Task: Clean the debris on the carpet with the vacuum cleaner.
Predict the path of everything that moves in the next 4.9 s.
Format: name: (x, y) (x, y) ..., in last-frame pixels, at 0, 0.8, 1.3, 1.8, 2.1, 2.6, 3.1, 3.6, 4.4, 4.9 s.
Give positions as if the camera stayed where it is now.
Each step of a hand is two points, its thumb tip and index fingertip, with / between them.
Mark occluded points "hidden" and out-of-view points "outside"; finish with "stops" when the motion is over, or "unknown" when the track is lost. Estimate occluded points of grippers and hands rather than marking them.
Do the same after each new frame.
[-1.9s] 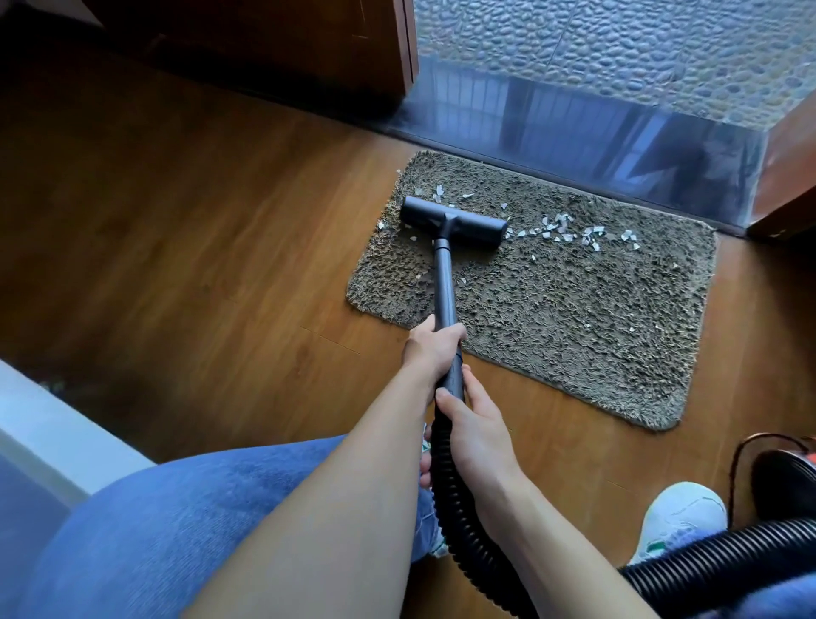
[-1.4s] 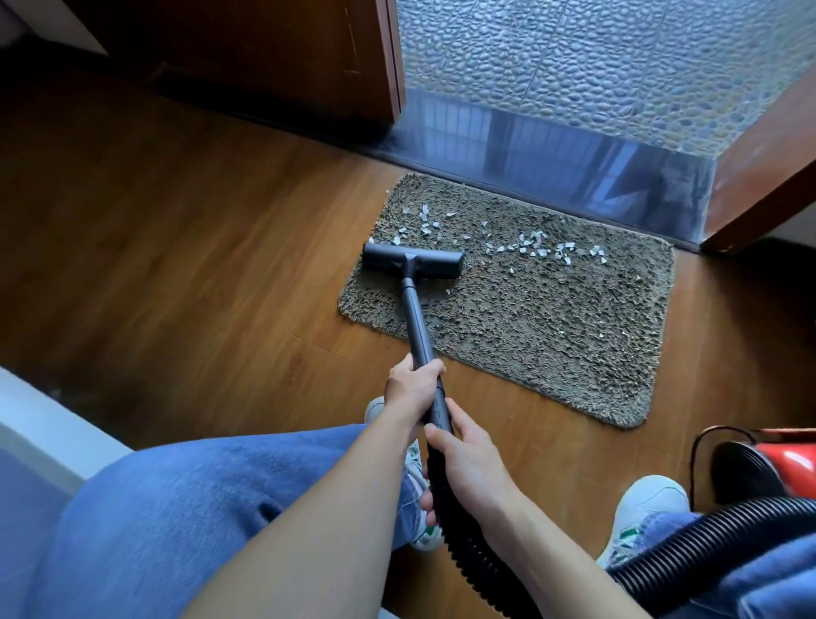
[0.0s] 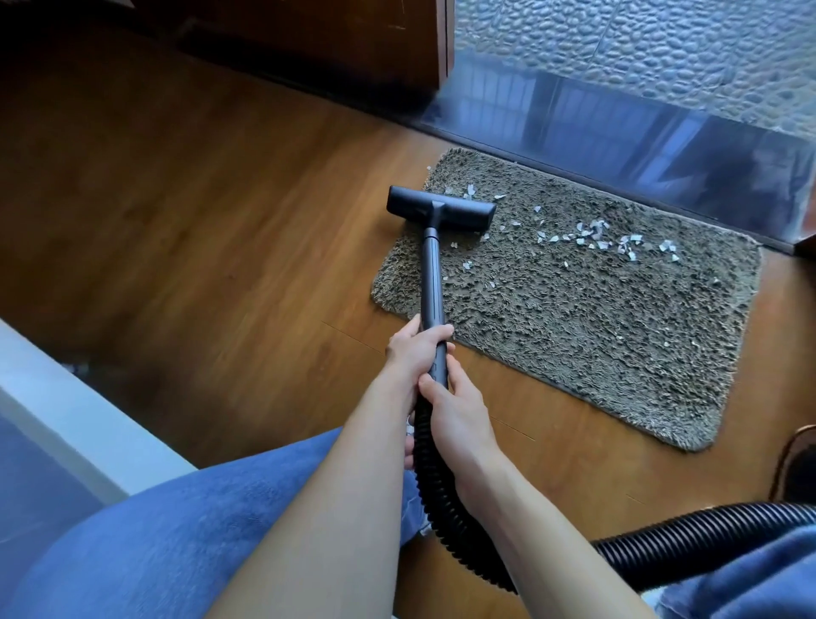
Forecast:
black vacuum wand with floor nozzle and hose: (432, 297) (476, 395) (478, 356) (486, 357) (475, 405) (526, 470) (550, 407) (531, 417) (512, 400) (495, 359)
left hand: (450, 333)/(445, 326) (507, 442)/(483, 412) (506, 399)/(475, 370) (519, 393)/(498, 373) (505, 441)/(488, 433) (545, 522)/(501, 468) (562, 452)/(510, 410) (542, 464)/(511, 438) (523, 443)/(518, 438) (516, 392)/(512, 394)
right hand: (423, 380)/(426, 342) (468, 595)/(495, 520) (483, 499)/(496, 448) (498, 478)/(491, 443) (488, 549)/(476, 520) outside (553, 563)/(561, 514) (539, 579)/(549, 541) (514, 550)/(521, 484) (503, 483)/(501, 433)

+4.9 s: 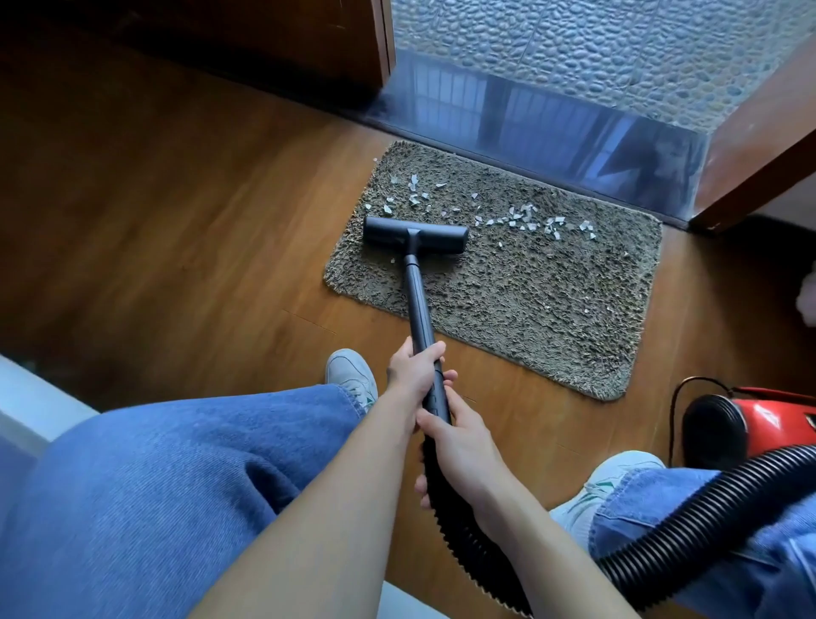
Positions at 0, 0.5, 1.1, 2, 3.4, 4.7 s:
black vacuum wand with floor nozzle and hose: (420, 316) (393, 360) (381, 275) (398, 280) (386, 301) (409, 275)
left hand: (441, 347)/(437, 348) (421, 394)/(401, 379) (400, 304)/(396, 303) (416, 313)/(410, 310) (413, 342)/(404, 339) (437, 311)/(425, 307)
right hand: (422, 415)/(424, 378) (401, 480)/(393, 441) (378, 354)/(375, 334) (383, 355)/(386, 333) (382, 392)/(378, 373) (409, 349)/(401, 332)

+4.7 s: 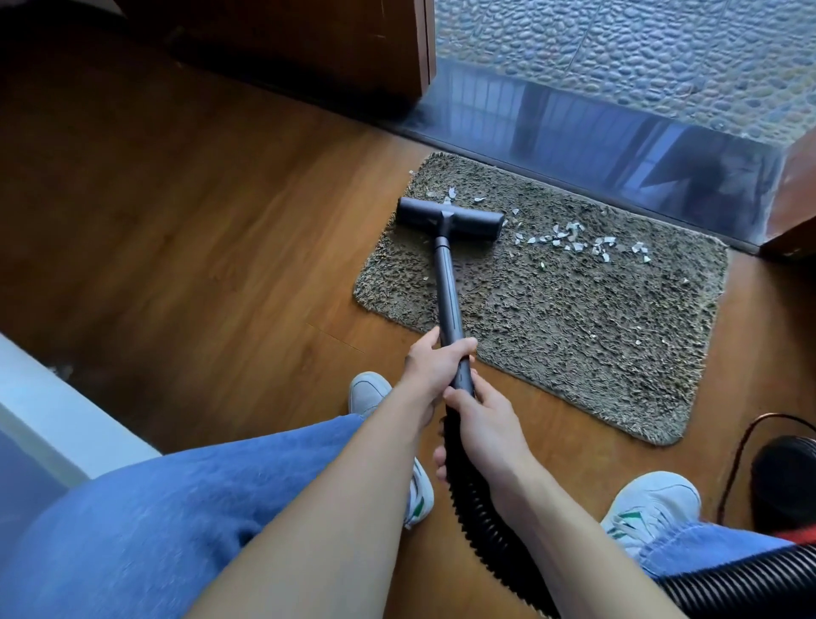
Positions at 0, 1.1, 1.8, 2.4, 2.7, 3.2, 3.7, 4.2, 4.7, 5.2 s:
black vacuum wand with floor nozzle and hose: (449, 306) (456, 329) (452, 263) (456, 217) (430, 208) (399, 166) (421, 176) (460, 226) (465, 221) (484, 298)
left hand: (478, 346)/(464, 339) (485, 378)/(476, 375) (477, 297)/(470, 290) (476, 270)/(466, 259) (455, 269)/(446, 255) (426, 196)/(419, 205) (448, 221)/(436, 224) (481, 277)/(459, 270) (487, 265)/(472, 263) (530, 363)/(512, 354)
right hand: (448, 391)/(439, 371) (456, 422)/(454, 390) (449, 332)/(452, 308) (462, 293)/(462, 265) (429, 279)/(449, 251) (397, 218)/(404, 217) (417, 236)/(411, 223) (464, 300)/(470, 274) (452, 297)/(468, 280) (529, 412)/(530, 356)

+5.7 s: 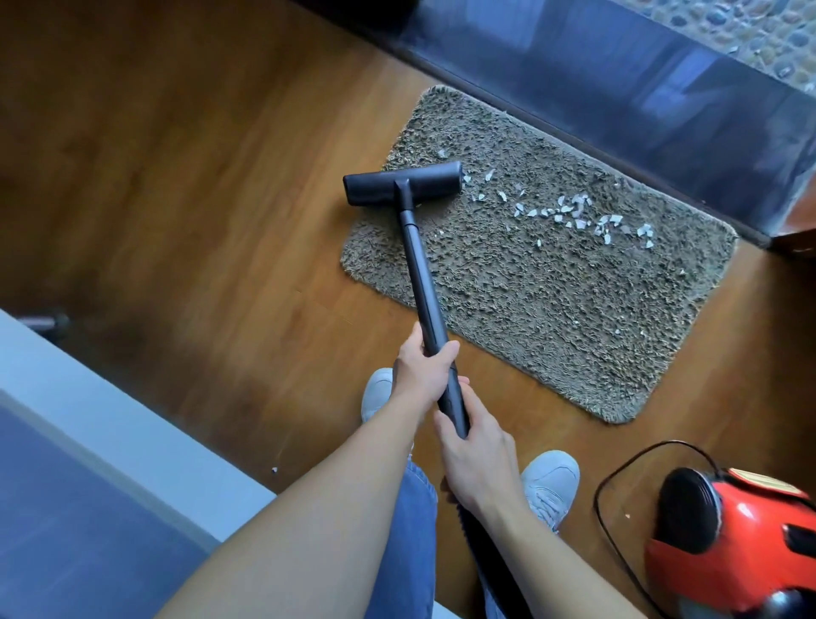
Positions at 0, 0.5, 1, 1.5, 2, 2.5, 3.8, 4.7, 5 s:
black vacuum wand with floor nozzle and hose: (425, 296) (442, 323) (465, 375) (435, 310) (440, 338) (463, 403) (431, 393) (433, 371) (464, 383)
left hand: (453, 348)/(441, 340) (483, 373)/(468, 367) (511, 440)/(494, 424) (466, 363)/(449, 350) (472, 388)/(439, 361) (500, 463)/(463, 431) (463, 450)/(430, 424) (464, 428)/(437, 409) (490, 446)/(449, 410)
right hand: (436, 413)/(450, 369) (460, 444)/(476, 395) (486, 521)/(502, 462) (451, 432)/(453, 393) (463, 466)/(452, 459) (490, 558)/(498, 499) (455, 541)/(459, 492) (454, 516)/(448, 487) (483, 536)/(497, 485)

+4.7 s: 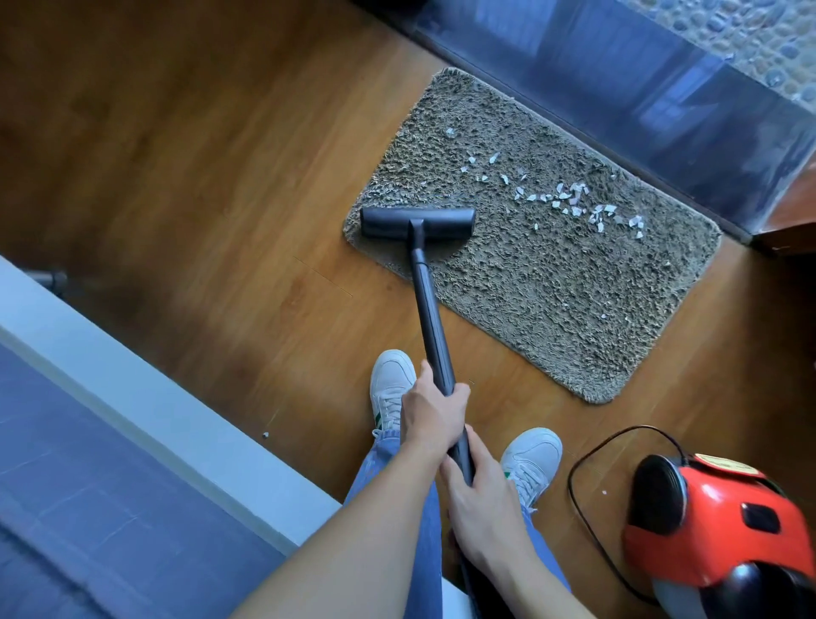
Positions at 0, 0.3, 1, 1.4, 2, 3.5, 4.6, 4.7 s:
black vacuum wand with floor nozzle and hose: (432, 328) (460, 341) (450, 322) (437, 323) (437, 329) (439, 252) (427, 213) (427, 215)
left hand: (458, 383)/(432, 368) (481, 402)/(444, 370) (477, 384)/(443, 362) (465, 382)/(447, 376) (468, 390)/(446, 382) (463, 314)/(449, 309) (441, 271)/(426, 262) (442, 271)/(425, 263)
right hand: (445, 456)/(441, 432) (472, 475)/(486, 433) (463, 454)/(474, 414) (455, 450)/(472, 411) (455, 460)/(470, 420) (441, 375)/(460, 344) (410, 316)/(435, 299) (412, 317)/(434, 301)

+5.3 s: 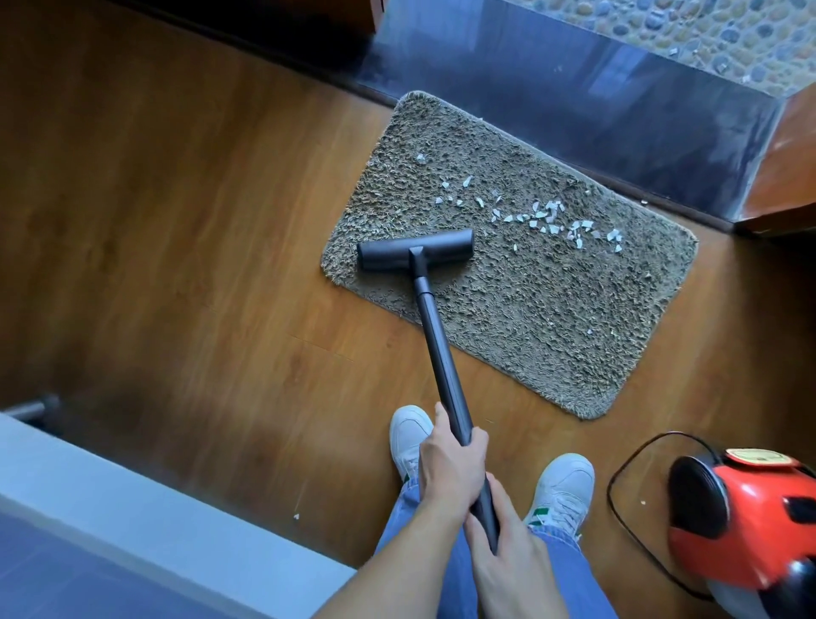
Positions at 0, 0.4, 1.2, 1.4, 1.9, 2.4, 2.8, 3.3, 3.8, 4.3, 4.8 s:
black vacuum wand with floor nozzle and hose: (440, 357) (436, 331) (415, 288) (421, 300) (401, 278) (436, 298) (433, 227) (479, 322) (493, 296) (518, 329) (578, 388)
left hand: (473, 424)/(437, 398) (463, 384)/(441, 370) (443, 328)/(431, 332) (451, 349)/(438, 344) (432, 325)/(422, 330) (457, 356)/(438, 340) (455, 272)/(441, 278) (497, 382)/(484, 375) (515, 355)/(502, 354) (535, 372)/(523, 363) (591, 443)/(570, 424)
right hand: (462, 509)/(481, 459) (454, 464)/(456, 424) (432, 395)/(436, 378) (439, 421)/(440, 396) (420, 392)/(433, 364) (435, 430)/(455, 392) (431, 327)/(436, 323) (470, 460)/(491, 415) (489, 404)/(485, 381) (522, 440)/(515, 433) (600, 523)/(596, 523)

